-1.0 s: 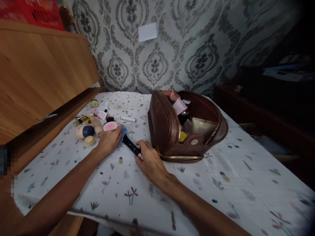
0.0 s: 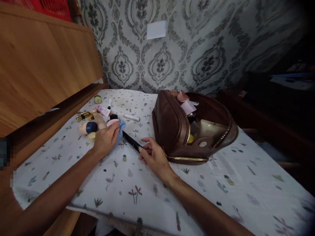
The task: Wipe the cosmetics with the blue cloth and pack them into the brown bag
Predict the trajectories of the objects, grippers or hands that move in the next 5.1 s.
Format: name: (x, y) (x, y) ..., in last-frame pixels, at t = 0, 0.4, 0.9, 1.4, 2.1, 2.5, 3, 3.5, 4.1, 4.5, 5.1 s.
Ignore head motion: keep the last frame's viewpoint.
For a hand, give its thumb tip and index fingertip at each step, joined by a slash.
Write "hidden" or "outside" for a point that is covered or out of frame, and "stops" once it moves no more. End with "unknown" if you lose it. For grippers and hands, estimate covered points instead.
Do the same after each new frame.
blue cloth: (121, 129) (136, 141) (130, 140) (118, 133) (114, 136) (113, 136) (112, 136) (112, 135) (112, 135) (111, 135) (116, 134)
black tube with silver cap: (132, 142) (135, 143) (137, 143) (133, 139) (131, 136) (131, 136) (130, 135) (129, 135) (129, 137) (128, 137) (135, 131)
left hand: (119, 129)/(121, 124) (131, 143)/(136, 140) (127, 138)/(131, 134) (119, 129)/(120, 126) (121, 126)/(119, 123) (119, 125)/(118, 124) (118, 124)/(117, 124) (118, 123)/(117, 123) (118, 123)/(116, 123) (118, 123)/(116, 122) (120, 126)/(120, 125)
right hand: (139, 147)/(140, 142) (136, 151)/(137, 146) (138, 146)/(139, 142) (141, 144)/(139, 145) (143, 140)/(146, 150) (139, 146)/(142, 145) (139, 144)/(142, 142) (142, 141)/(141, 141) (142, 142)/(141, 138) (136, 146)/(136, 146) (140, 143)/(140, 147)

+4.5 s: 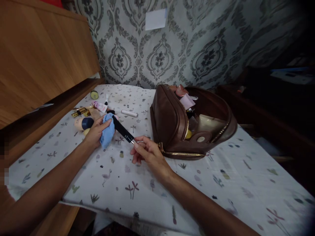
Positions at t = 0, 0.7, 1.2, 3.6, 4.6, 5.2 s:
blue cloth: (108, 131) (113, 130) (130, 146) (136, 145) (182, 155) (182, 156)
black tube with silver cap: (125, 132) (132, 127) (134, 118) (148, 124) (263, 118) (231, 87)
left hand: (115, 119)/(112, 118) (117, 122)/(117, 121) (138, 140)/(135, 135) (145, 142)/(139, 130) (179, 160)/(196, 149) (176, 160)/(195, 148)
right hand: (133, 142)/(133, 142) (137, 139)/(137, 143) (133, 140)/(138, 153) (151, 151)/(150, 143) (288, 130)/(289, 124) (253, 66)/(264, 72)

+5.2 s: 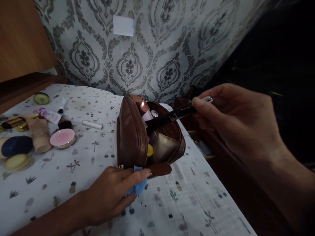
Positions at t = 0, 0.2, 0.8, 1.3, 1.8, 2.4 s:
black tube with silver cap: (176, 115) (171, 121) (158, 127) (159, 127) (155, 128) (153, 130)
right hand: (190, 100)/(197, 106) (178, 107)/(185, 112) (162, 126)/(169, 127) (166, 122)/(167, 122) (162, 118)/(162, 119) (157, 117)/(155, 115)

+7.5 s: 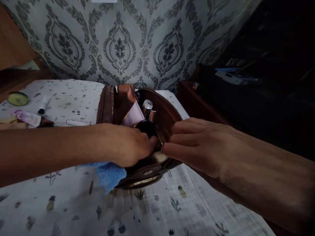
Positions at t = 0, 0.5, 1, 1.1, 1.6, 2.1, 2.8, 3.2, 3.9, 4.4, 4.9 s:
blue cloth: (109, 174) (112, 173) (115, 161) (113, 159) (115, 162) (115, 155) hidden outside (66, 226) (61, 188) (54, 167)
left hand: (135, 157)/(146, 153) (136, 157)/(140, 160) (132, 147)/(134, 152) (132, 145)/(136, 149) (137, 150)/(143, 154) (132, 145)/(137, 148) unknown

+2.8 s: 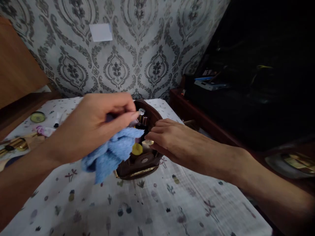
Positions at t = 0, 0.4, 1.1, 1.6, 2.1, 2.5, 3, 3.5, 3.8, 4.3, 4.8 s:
blue cloth: (112, 152) (73, 203) (89, 204) (81, 180) (71, 169) (73, 169) (73, 174) (69, 181) (74, 179) (76, 179) (72, 181)
round powder jar with pink lid: hidden (59, 148) (59, 148) (59, 148) hidden hidden hidden hidden (93, 167) (91, 164) (85, 177)
left hand: (137, 111)/(129, 123) (96, 163)/(92, 175) (106, 174)/(103, 186) (85, 153)/(87, 159) (67, 144)/(63, 142) (72, 146)/(67, 144) (77, 150)/(70, 159) (82, 152)/(78, 162) (84, 183)/(90, 158) (81, 157)/(82, 160) (80, 181)/(86, 166)
right hand: (154, 144)/(153, 151) (151, 143)/(151, 151) (131, 156)/(123, 163) (71, 214)/(72, 217) (60, 214)/(61, 210) (61, 211)/(61, 208) (80, 181)/(75, 176) (82, 181)/(79, 165) (89, 175)/(89, 159) (91, 173)/(92, 156) (85, 176)/(88, 171)

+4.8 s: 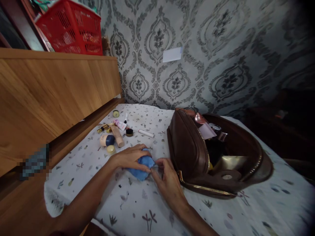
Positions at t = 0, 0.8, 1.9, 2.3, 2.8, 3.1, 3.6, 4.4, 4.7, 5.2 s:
blue cloth: (143, 167) (146, 161) (153, 154) (152, 158) (157, 158) (158, 156) (156, 154) (156, 159) (149, 156) (157, 155)
round powder jar with pink lid: (154, 168) (152, 172) (158, 169) (164, 168) (165, 171) (164, 169) (167, 165) (165, 167) (162, 163) (186, 171)
left hand: (150, 170)/(151, 160) (156, 152)/(150, 156) (156, 150)/(150, 152) (151, 162)/(151, 146) (157, 160)/(159, 151) (156, 159)/(159, 154) (158, 158)/(157, 151) (159, 157)/(153, 161) (153, 146)/(149, 152) (168, 141)/(164, 144)
right hand: (154, 168)/(155, 165) (145, 180)/(150, 156) (149, 186)/(154, 155) (170, 177)/(158, 168) (179, 165)/(157, 163) (173, 166)/(157, 161) (166, 172)/(162, 158) (163, 167)/(160, 156) (162, 166)/(161, 149) (175, 189)/(174, 151)

